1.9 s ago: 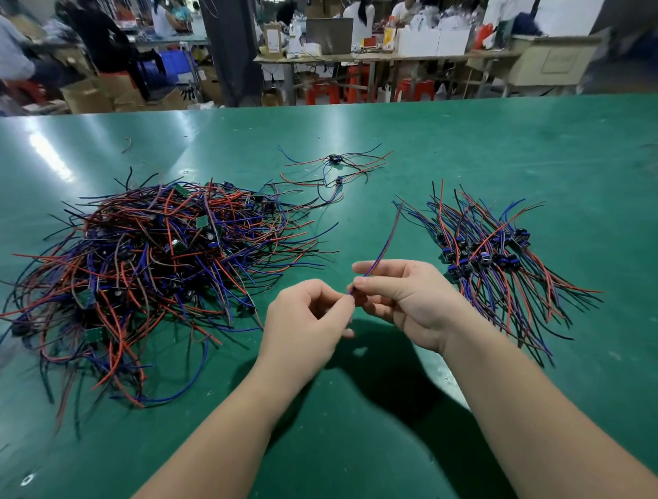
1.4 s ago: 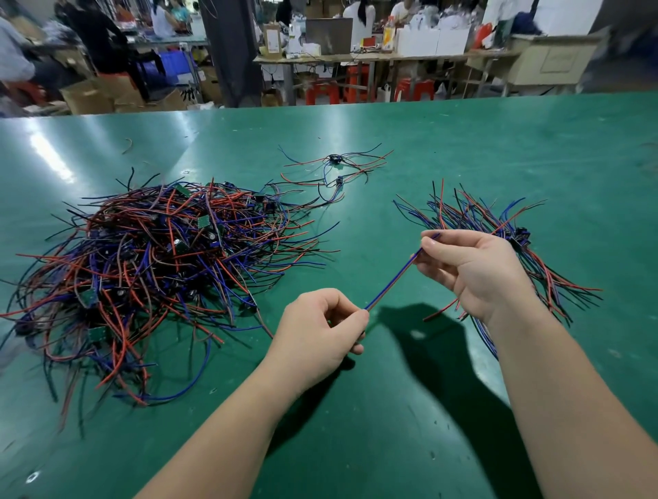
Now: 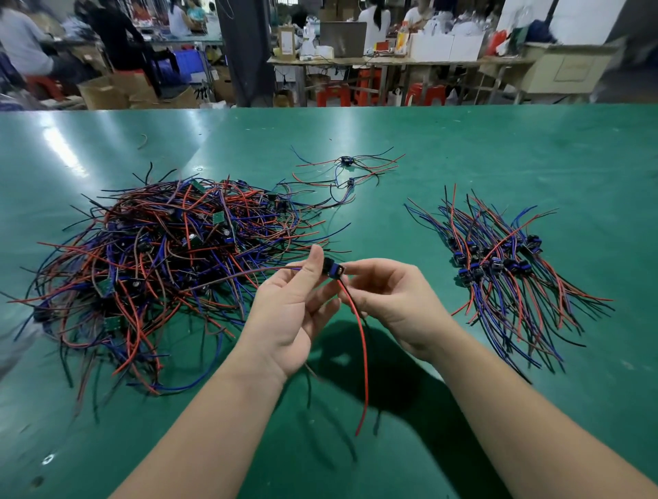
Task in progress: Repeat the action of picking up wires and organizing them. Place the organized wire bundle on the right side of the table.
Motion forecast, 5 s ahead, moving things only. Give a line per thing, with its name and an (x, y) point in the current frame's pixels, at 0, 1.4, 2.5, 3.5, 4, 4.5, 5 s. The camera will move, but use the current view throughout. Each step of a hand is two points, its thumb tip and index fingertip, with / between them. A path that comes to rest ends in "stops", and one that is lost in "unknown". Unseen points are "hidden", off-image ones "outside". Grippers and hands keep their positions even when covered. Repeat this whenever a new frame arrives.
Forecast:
small circuit module with colored wires: (332, 269) (394, 280) (365, 331) (351, 320) (343, 291) (487, 244) (488, 274)
left hand: (322, 251)/(320, 263) (342, 253)/(378, 297) (381, 314)/(381, 311) (372, 323)/(363, 318) (327, 261)/(350, 289) (333, 276)/(345, 272) (275, 286)/(262, 262)
right hand: (334, 297)/(333, 275) (398, 260)/(384, 243) (417, 233)/(416, 236) (440, 225)/(435, 239) (335, 298)/(339, 286) (488, 245)/(484, 234) (489, 277)/(494, 271)

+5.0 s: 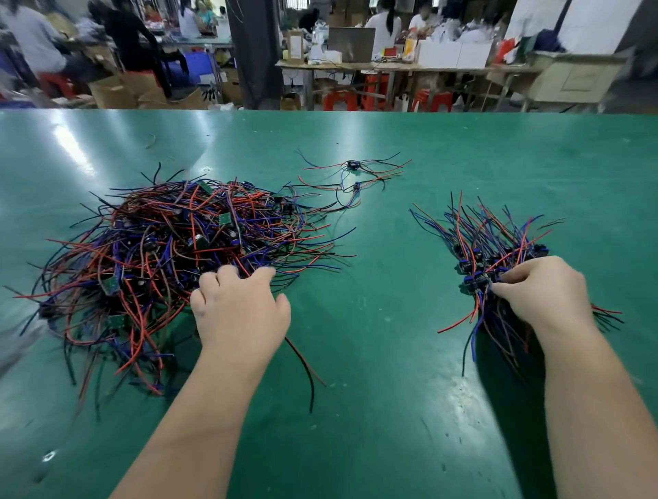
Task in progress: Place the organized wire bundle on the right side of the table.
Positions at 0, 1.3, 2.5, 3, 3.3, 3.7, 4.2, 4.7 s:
small circuit module with colored wires: hidden (376, 309) (373, 308) (377, 306) (380, 316) (374, 324) (375, 292) (378, 281)
left hand: (278, 290)/(266, 265) (347, 306)/(376, 269) (390, 316)/(376, 319) (388, 311)/(376, 312) (393, 321)/(377, 323) (391, 332)/(371, 329) (372, 294)/(374, 292) (395, 303)/(368, 297)
right hand: (495, 286)/(499, 280) (395, 263)/(387, 252) (370, 295)/(369, 273) (381, 276)/(387, 280) (444, 239)/(447, 237) (448, 238)/(453, 247) (424, 254)/(414, 260) (388, 265)/(383, 263)

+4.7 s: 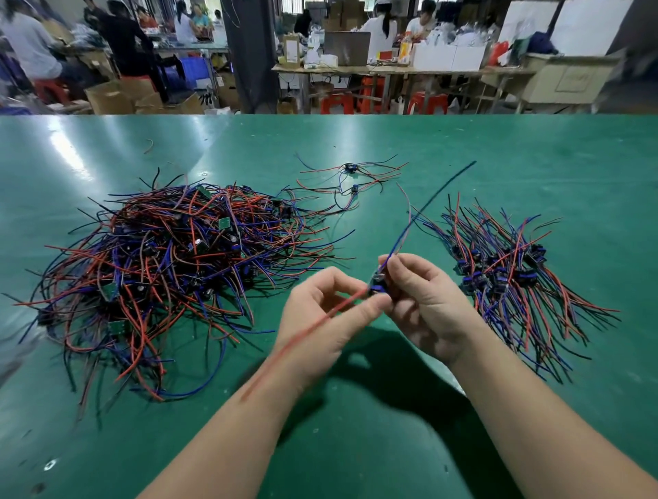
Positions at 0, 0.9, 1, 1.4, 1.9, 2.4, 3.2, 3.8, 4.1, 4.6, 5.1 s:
small circuit module with colored wires: (378, 283) (374, 312) (374, 321) (393, 344) (399, 349) (358, 292) (499, 286) hidden hidden hidden hidden
small circuit module with colored wires: hidden hidden hidden hidden hidden hidden hidden (235, 239) (235, 239) (236, 237) (383, 267)
left hand: (396, 304)/(369, 299) (383, 320)/(378, 326) (385, 329)/(380, 336) (402, 353)/(390, 359) (408, 360)/(393, 361) (362, 295)/(361, 299) (272, 262)/(274, 231) (279, 264)/(253, 240) (262, 266)/(243, 241) (277, 272)/(244, 234) (377, 339)/(386, 282)
right hand: (389, 266)/(384, 264) (361, 294)/(363, 294) (369, 302)/(379, 303) (433, 261)/(436, 259) (453, 244)/(458, 256) (366, 292)/(363, 282) (498, 287)/(506, 286) (442, 264)/(437, 264) (437, 262)/(431, 267) (424, 267)/(418, 271) (396, 256)/(388, 251)

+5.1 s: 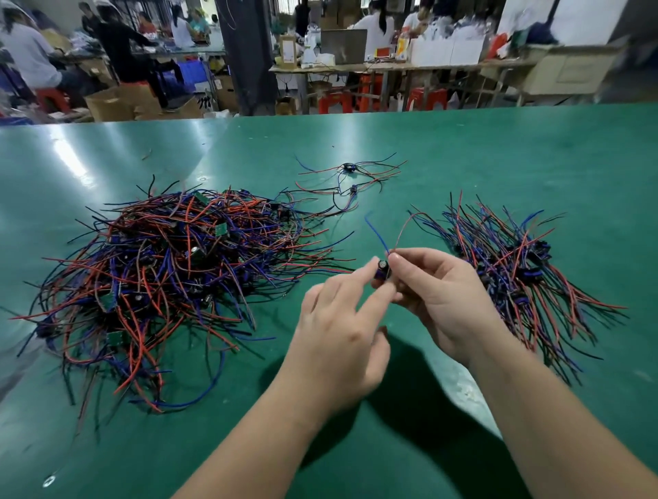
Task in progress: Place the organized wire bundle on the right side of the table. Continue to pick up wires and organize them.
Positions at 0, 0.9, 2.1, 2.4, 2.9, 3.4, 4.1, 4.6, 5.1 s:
small circuit module with colored wires: (381, 271) (363, 291) (378, 349) (384, 355) (383, 372) (339, 278) (379, 315) (402, 334) (390, 340)
left hand: (378, 344)/(385, 285) (360, 290)/(369, 299) (393, 340)/(385, 338) (400, 344)/(391, 347) (400, 366)/(389, 361) (362, 273)/(332, 285) (382, 324)/(386, 333) (403, 344)/(405, 348) (392, 349)/(391, 353)
right hand: (394, 259)/(386, 254) (367, 292)/(367, 288) (410, 272)/(412, 267) (427, 255)/(437, 248) (439, 237)/(437, 258) (351, 286)/(354, 287) (372, 286)/(381, 294) (452, 244)/(446, 242) (470, 232)/(445, 239)

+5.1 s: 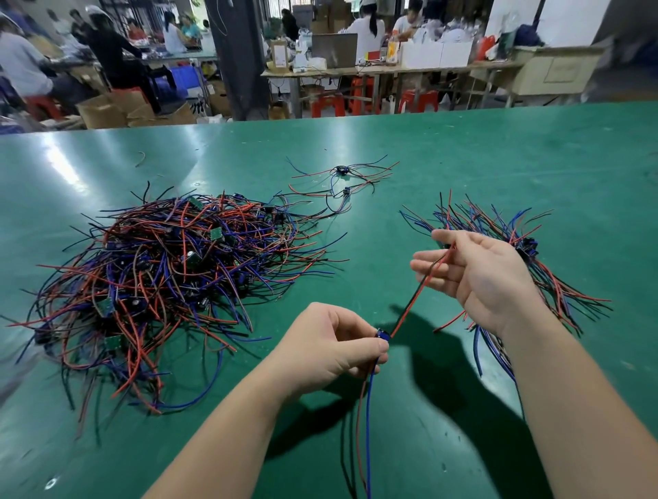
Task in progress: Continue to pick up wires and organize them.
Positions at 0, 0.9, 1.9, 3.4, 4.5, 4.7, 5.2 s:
small circuit module with colored wires: (382, 336) (521, 265) hidden hidden hidden hidden hidden
small circuit module with colored wires: hidden hidden hidden (369, 283) (344, 283) (329, 269) (388, 274)
left hand: (384, 345)/(383, 349) (269, 301)/(260, 266) (285, 298)/(264, 263) (365, 288)/(366, 285) (351, 280)/(351, 285) (331, 276)/(338, 272) (376, 305)/(381, 293)
right hand: (457, 231)/(434, 238) (526, 270)/(521, 259) (349, 316)/(337, 280) (375, 271)/(358, 268) (409, 267)/(414, 252) (347, 309)/(345, 286) (390, 252)/(377, 249)

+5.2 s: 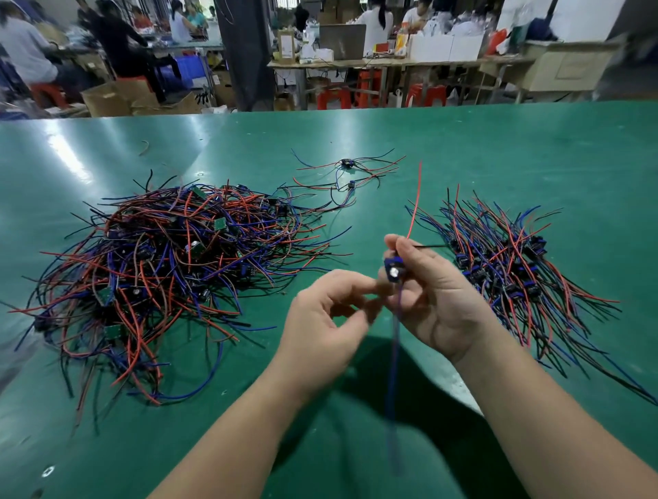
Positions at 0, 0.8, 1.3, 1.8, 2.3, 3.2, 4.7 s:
small circuit module with colored wires: (395, 269) (396, 347) (384, 366) (349, 297) (534, 254) hidden hidden
left hand: (381, 300)/(387, 287) (407, 353)/(402, 354) (393, 379)/(385, 373) (350, 279)/(360, 302) (282, 257)/(291, 258) (302, 295)/(277, 266) (296, 245)/(290, 219)
right hand: (397, 246)/(384, 242) (421, 242)/(419, 240) (423, 240)/(421, 253) (344, 305)/(346, 297) (531, 260)/(532, 246) (542, 261)/(544, 261) (375, 282)/(366, 278)

